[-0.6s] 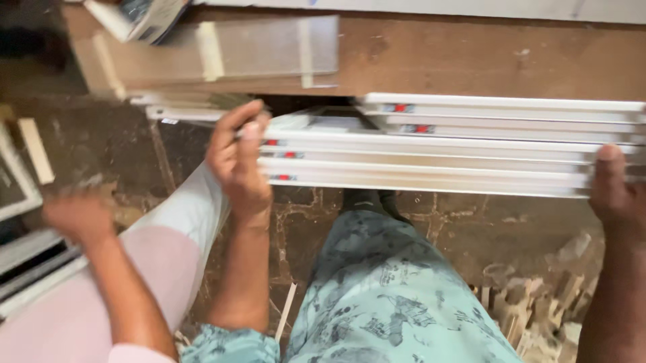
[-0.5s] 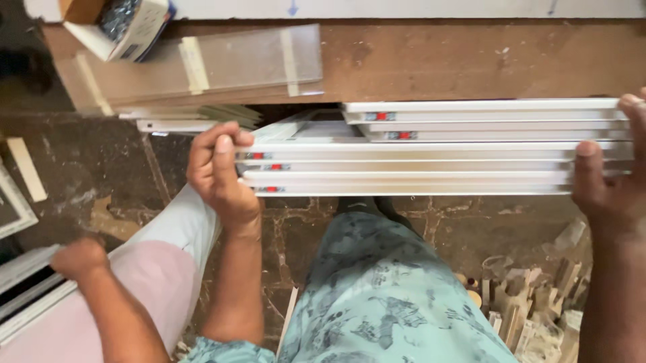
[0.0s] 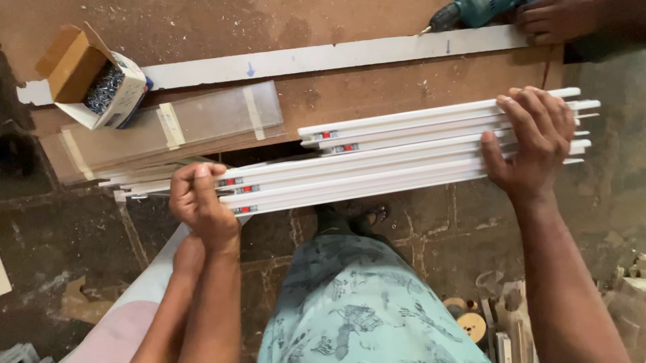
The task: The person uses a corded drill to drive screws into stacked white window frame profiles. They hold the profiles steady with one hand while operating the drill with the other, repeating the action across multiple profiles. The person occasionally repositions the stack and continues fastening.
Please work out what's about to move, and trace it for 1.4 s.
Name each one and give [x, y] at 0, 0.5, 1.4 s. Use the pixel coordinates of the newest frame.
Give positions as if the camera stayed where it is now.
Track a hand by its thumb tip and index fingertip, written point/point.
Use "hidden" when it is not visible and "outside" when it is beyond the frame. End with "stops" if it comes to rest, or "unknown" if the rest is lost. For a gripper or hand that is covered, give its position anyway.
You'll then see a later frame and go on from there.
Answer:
left hand: [204, 169]/[210, 169] [384, 182]/[355, 111] [433, 286]/[457, 252]
right hand: [491, 131]/[504, 106] [471, 122]/[522, 79] [420, 311]/[422, 307]

